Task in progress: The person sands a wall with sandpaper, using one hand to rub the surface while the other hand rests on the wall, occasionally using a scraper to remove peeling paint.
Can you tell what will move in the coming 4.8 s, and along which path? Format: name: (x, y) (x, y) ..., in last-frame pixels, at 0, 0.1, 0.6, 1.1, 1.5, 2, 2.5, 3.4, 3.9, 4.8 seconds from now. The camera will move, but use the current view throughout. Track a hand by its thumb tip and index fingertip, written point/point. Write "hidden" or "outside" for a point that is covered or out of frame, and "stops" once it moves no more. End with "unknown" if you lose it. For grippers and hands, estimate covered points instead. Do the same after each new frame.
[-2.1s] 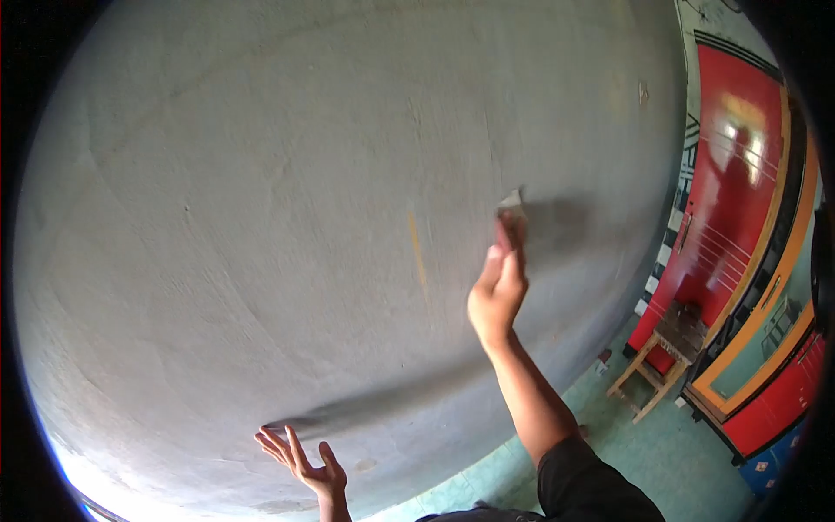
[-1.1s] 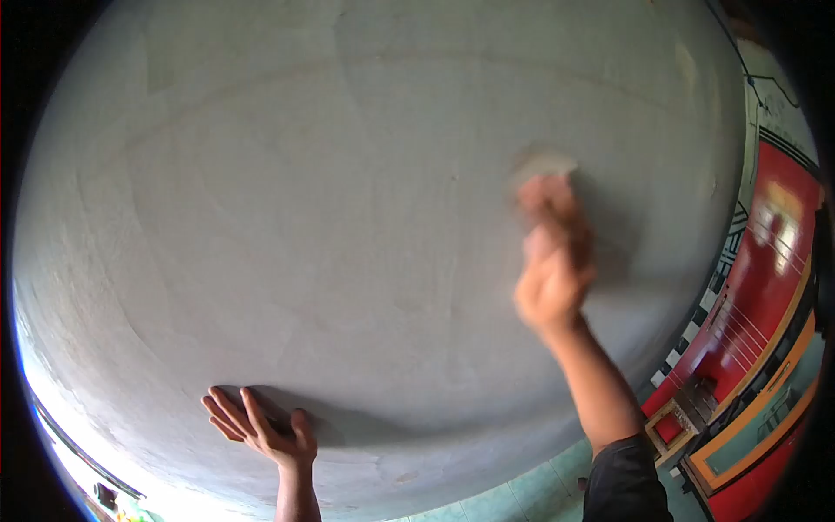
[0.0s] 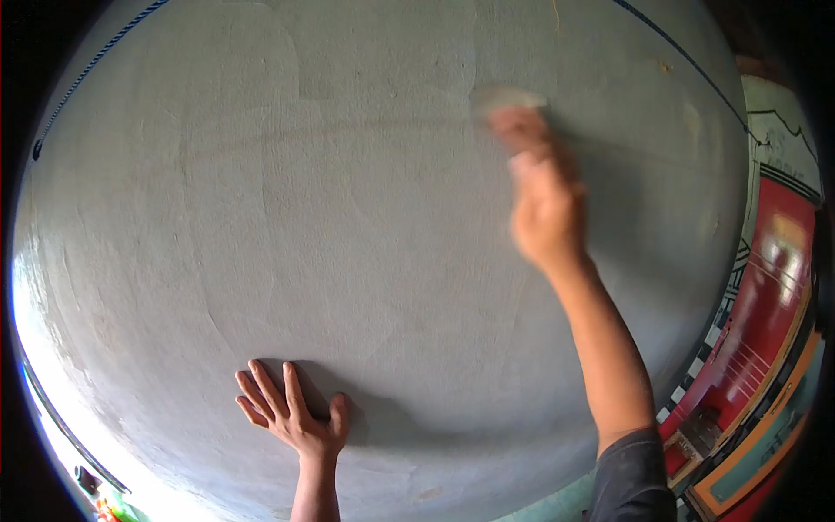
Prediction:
folded sheet of sandpaper: (513, 115) (548, 117) (476, 298) (614, 331) (672, 306) (680, 257) (707, 202) (660, 281) (648, 287) (729, 228)
left hand: (336, 390)/(283, 360) (333, 390)/(279, 360) (331, 392)/(277, 361) (460, 434)/(405, 413) (544, 409)/(515, 399) (591, 381)/(564, 378) (600, 366)/(591, 349) (586, 376)/(568, 360) (566, 402)/(554, 384) (652, 372)/(649, 356)
right hand: (506, 174)/(495, 132) (533, 161)/(534, 118) (491, 334)/(474, 319) (609, 350)/(611, 332) (662, 322)/(665, 308) (679, 278)/(683, 267) (703, 218)/(706, 203) (665, 296)/(662, 295) (660, 293)/(655, 289) (724, 240)/(729, 228)

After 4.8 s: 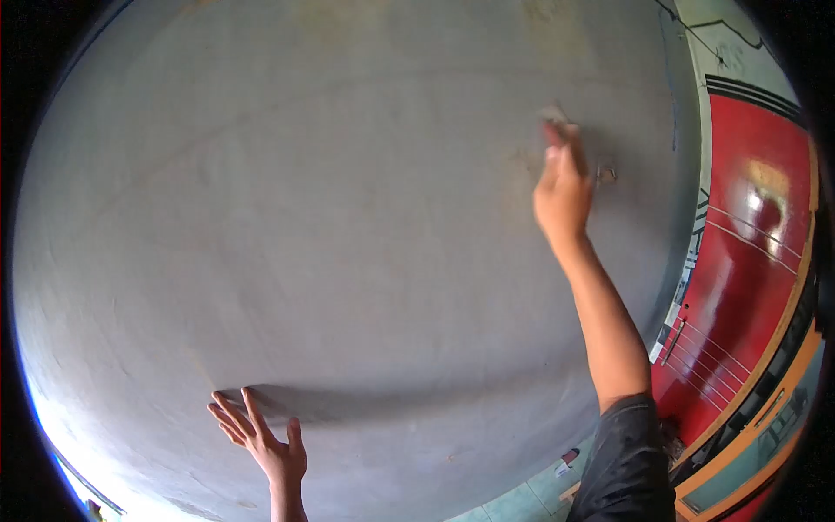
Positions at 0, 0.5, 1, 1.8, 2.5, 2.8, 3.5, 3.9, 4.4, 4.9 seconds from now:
folded sheet of sandpaper: (555, 127) (458, 253) (421, 256) (224, 223) (400, 333) (527, 304) (632, 256) (628, 259) (581, 259) (587, 232)
left hand: (293, 414)/(244, 388) (354, 389)/(299, 369) (311, 391)/(271, 370) (223, 398)/(190, 378) (271, 429)/(234, 415) (296, 433)/(257, 418) unknown
right hand: (550, 156)/(552, 126) (486, 276)/(467, 274) (446, 283)/(432, 276) (247, 251)/(226, 244) (403, 350)/(402, 331) (512, 324)/(514, 304) (618, 267)/(620, 255) (623, 270)/(625, 259) (579, 281)/(574, 266) (580, 248)/(581, 233)

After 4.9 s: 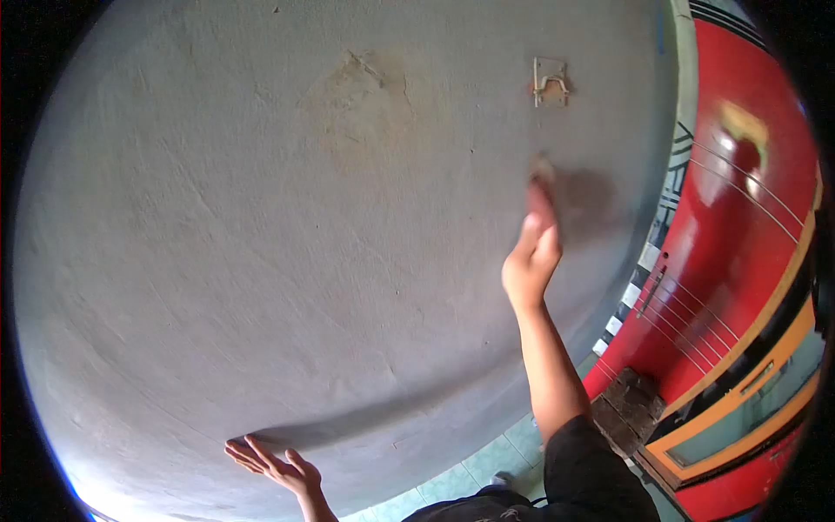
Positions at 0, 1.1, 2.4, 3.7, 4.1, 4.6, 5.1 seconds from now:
folded sheet of sandpaper: (541, 189) (550, 138) (586, 89) (476, 125) (543, 78) (507, 49) (525, 50)
right hand: (531, 216)/(532, 190) (554, 176)/(553, 148) (594, 129)/(590, 110) (499, 171)/(478, 143) (530, 127)/(529, 86) (514, 98)/(502, 54) (562, 79)/(543, 51)

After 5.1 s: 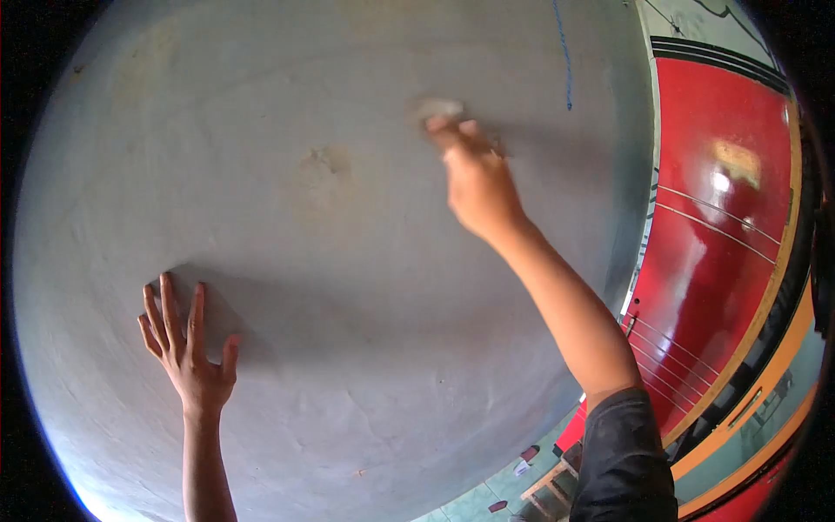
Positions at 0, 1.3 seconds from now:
folded sheet of sandpaper: (440, 117) (613, 228)
left hand: (237, 329)/(200, 283) (483, 314)/(466, 272)
right hand: (475, 139)/(455, 116) (605, 250)/(612, 227)

